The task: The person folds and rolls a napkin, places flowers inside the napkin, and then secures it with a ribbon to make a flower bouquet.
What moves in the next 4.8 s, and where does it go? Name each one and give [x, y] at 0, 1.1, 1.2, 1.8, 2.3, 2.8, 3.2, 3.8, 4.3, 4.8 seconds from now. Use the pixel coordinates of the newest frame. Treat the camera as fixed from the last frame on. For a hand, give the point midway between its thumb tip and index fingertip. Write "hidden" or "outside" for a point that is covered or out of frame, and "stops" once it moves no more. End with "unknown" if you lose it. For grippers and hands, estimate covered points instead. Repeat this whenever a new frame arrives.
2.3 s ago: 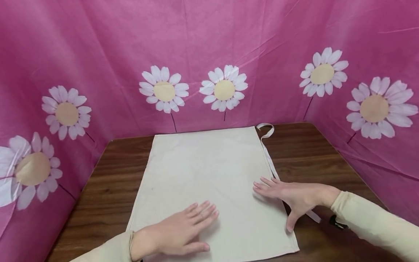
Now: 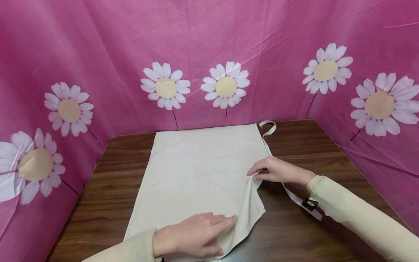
cream cloth napkin: [206, 186] [198, 183] [197, 183] [199, 185] [197, 184] [197, 184] [195, 184] [193, 183] [190, 179] [186, 175]
left hand: [234, 238] [222, 203] [221, 202] [210, 183] [202, 166] [198, 171] [199, 176] [200, 157] [185, 149] [175, 143]
right hand: [257, 179] [238, 167] [238, 167] [240, 158] [241, 146] [243, 155] [245, 158] [246, 157] [251, 147] [249, 137]

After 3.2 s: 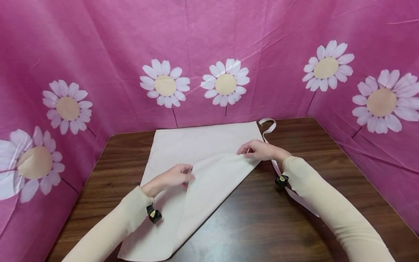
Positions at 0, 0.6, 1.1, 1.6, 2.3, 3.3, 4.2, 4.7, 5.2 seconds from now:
cream cloth napkin: [195, 182] [193, 181] [190, 177] [186, 173] [182, 170] [180, 167] stops
left hand: [199, 175] [200, 156] [185, 147] [174, 141] [162, 138] [157, 137] stops
right hand: [246, 156] [246, 155] [251, 145] [249, 135] [250, 128] [251, 124] [253, 122] stops

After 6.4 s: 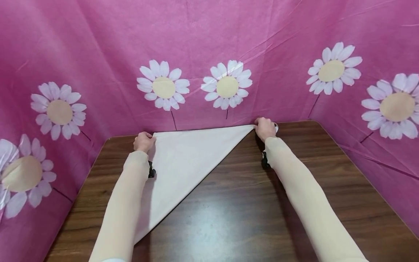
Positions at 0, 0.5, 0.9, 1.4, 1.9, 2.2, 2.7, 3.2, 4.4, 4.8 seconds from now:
left hand: [154, 138] [172, 147] [179, 189] [182, 210] [182, 210] [180, 204] stops
right hand: [259, 123] [240, 129] [215, 161] [195, 194] [197, 196] [189, 183] [198, 171] [220, 144] [247, 130] [248, 130]

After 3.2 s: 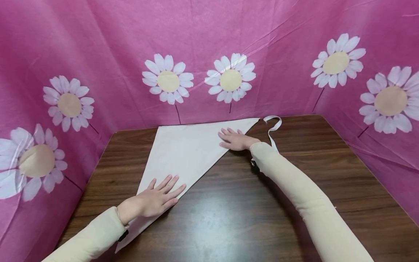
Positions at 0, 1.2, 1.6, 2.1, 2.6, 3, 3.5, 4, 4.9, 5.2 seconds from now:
right hand: [224, 138] [250, 124] [251, 124] [251, 124] [246, 126] [207, 163] [167, 214] [157, 233] [153, 231] [153, 228]

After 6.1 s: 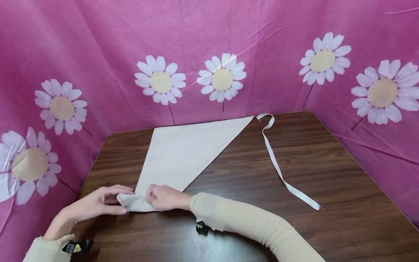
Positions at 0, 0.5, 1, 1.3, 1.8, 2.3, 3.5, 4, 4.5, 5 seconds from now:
left hand: [129, 204] [137, 203] [138, 207] [139, 206] [135, 212] [133, 213] [135, 221] [137, 221] [137, 220] [134, 216]
right hand: [149, 202] [145, 197] [145, 196] [142, 198] [143, 205] [138, 213] [146, 219] [143, 226] [144, 230] [146, 220]

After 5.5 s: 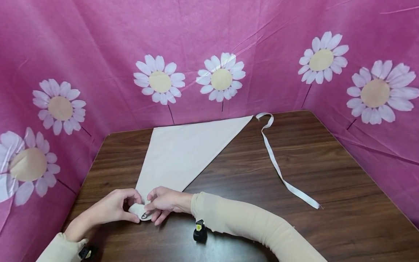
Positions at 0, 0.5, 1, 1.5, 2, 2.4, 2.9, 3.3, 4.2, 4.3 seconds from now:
left hand: [141, 216] [143, 212] [144, 213] [145, 210] [145, 210] [146, 209] [146, 207] [146, 207] [148, 204] [148, 203]
right hand: [148, 208] [150, 206] [149, 214] [154, 211] [154, 217] [155, 218] [155, 208] [153, 209] [161, 211] [162, 210]

